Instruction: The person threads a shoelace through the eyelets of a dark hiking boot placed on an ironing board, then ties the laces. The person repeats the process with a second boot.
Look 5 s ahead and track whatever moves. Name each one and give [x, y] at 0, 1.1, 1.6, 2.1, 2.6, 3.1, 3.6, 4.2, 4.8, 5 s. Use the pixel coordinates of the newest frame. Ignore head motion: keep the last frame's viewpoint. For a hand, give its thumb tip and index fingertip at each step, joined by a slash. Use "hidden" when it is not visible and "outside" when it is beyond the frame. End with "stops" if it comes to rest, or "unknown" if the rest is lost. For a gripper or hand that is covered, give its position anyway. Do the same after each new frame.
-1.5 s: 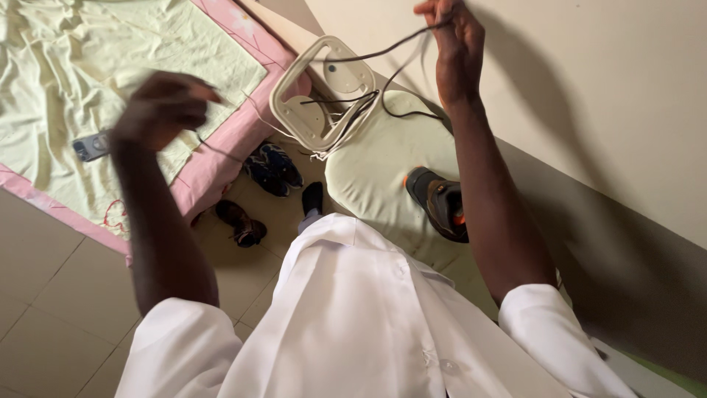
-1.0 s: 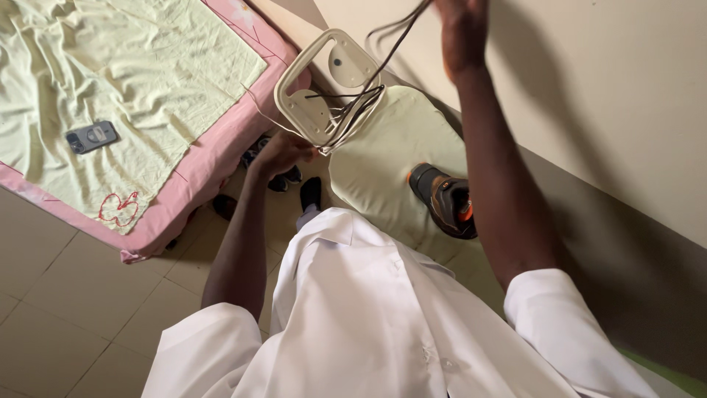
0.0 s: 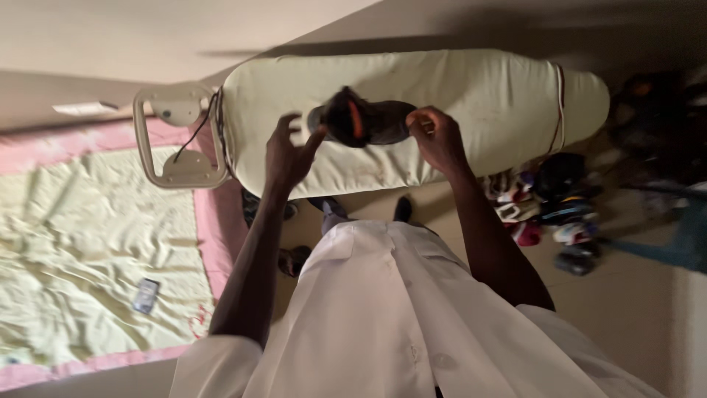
dark hiking boot with orange tongue: [362, 121] [543, 123] [603, 134] [497, 127] [535, 154] stops
brown hiking boot with dark toe cap: [292, 261] [292, 261] [292, 261] [292, 261] [292, 261] [292, 261] [292, 261] [292, 261] [211, 197] [196, 188]
left hand: [316, 135]/[298, 125] [411, 153]/[405, 144] [428, 176]/[421, 172] [420, 194]/[416, 187] [374, 205]/[370, 201] [330, 221]/[327, 220] [259, 226]/[259, 226] [221, 230]/[220, 231] [182, 230]/[183, 237] [165, 211]/[165, 214]
right hand: [408, 119]/[410, 118] [510, 161]/[509, 168] [522, 186]/[524, 190] [459, 172]/[460, 175] [418, 142]/[418, 142] [361, 203]/[362, 207] [319, 206]/[320, 209] [234, 190]/[226, 187] [228, 170]/[245, 170] [229, 151]/[246, 151]

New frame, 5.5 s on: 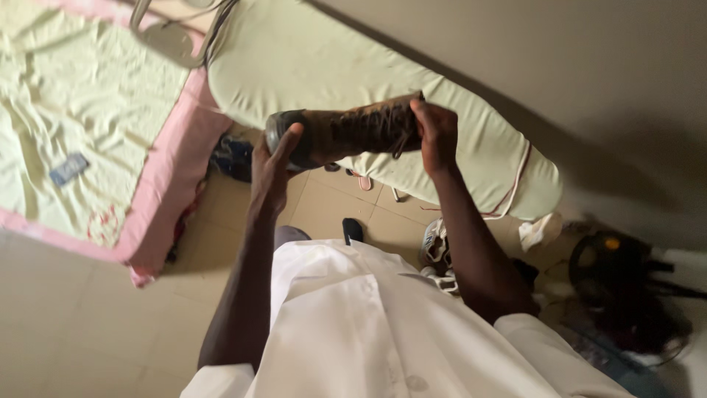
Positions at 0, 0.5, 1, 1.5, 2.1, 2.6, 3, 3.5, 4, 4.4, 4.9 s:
brown hiking boot with dark toe cap: [345, 132] [448, 129] [518, 139] [555, 138] [535, 106] [494, 51] [503, 89] [553, 66] [555, 63] stops
left hand: [296, 132]/[294, 123] [390, 131]/[387, 118] [441, 120]/[433, 101] [457, 111]/[454, 86] [497, 93]/[496, 81] [480, 58]/[481, 45] [489, 44]/[488, 37] [505, 60]/[501, 54] [497, 56]/[506, 52] [501, 41]/[504, 40] [512, 49]/[515, 51]
right hand: [414, 103]/[422, 131] [492, 95]/[513, 80] [580, 123]/[574, 115] [529, 142]/[534, 126] [513, 118]/[531, 99] [481, 96]/[514, 71] [528, 88]/[540, 74] [569, 62]/[577, 51] [496, 82]/[496, 70] [594, 84]/[583, 89] [635, 94]/[625, 86]

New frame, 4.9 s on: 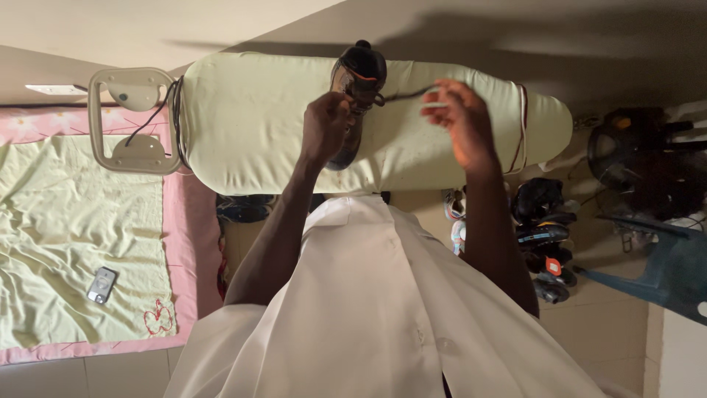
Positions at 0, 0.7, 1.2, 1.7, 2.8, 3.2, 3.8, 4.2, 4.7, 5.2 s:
brown hiking boot with dark toe cap: [355, 104] [346, 107] [342, 107] [353, 102] [361, 105] [343, 95] [363, 99] [338, 105] stops
left hand: [345, 102]/[351, 102] [278, 58]/[279, 59] [300, 141]/[299, 129] [348, 94]/[347, 95] [365, 88]/[356, 87] [339, 82]/[336, 81] [362, 98]/[365, 98] [353, 108]/[357, 118] [329, 111]/[341, 108] [344, 124]/[345, 125]
right hand: [445, 92]/[437, 90] [372, 107]/[362, 79] [357, 119]/[353, 100] [375, 129]/[378, 111] [384, 128]/[390, 119] [384, 287]/[362, 263] [376, 90]/[395, 70] [359, 70]/[366, 57] [345, 125]/[344, 121] [339, 111]/[343, 105]

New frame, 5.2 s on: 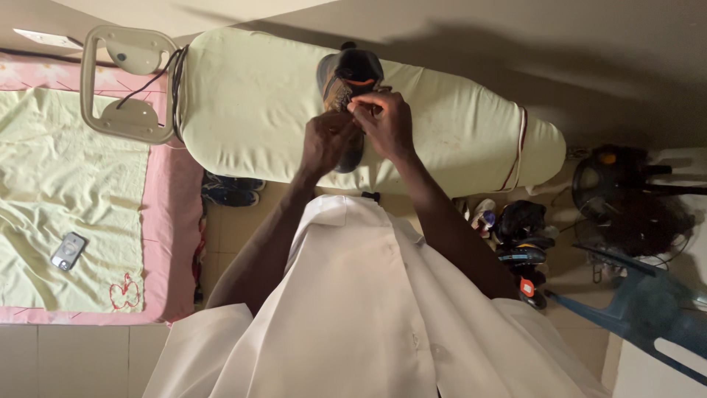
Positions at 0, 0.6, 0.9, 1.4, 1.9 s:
left hand: [355, 121]/[354, 122] [325, 115]/[341, 117] [329, 102]/[331, 98] [331, 127]/[333, 128] [339, 45]/[334, 10]
right hand: [351, 107]/[356, 102] [341, 106]/[350, 101] [336, 139]/[328, 131] [367, 109]/[366, 108] [366, 86]/[370, 89]

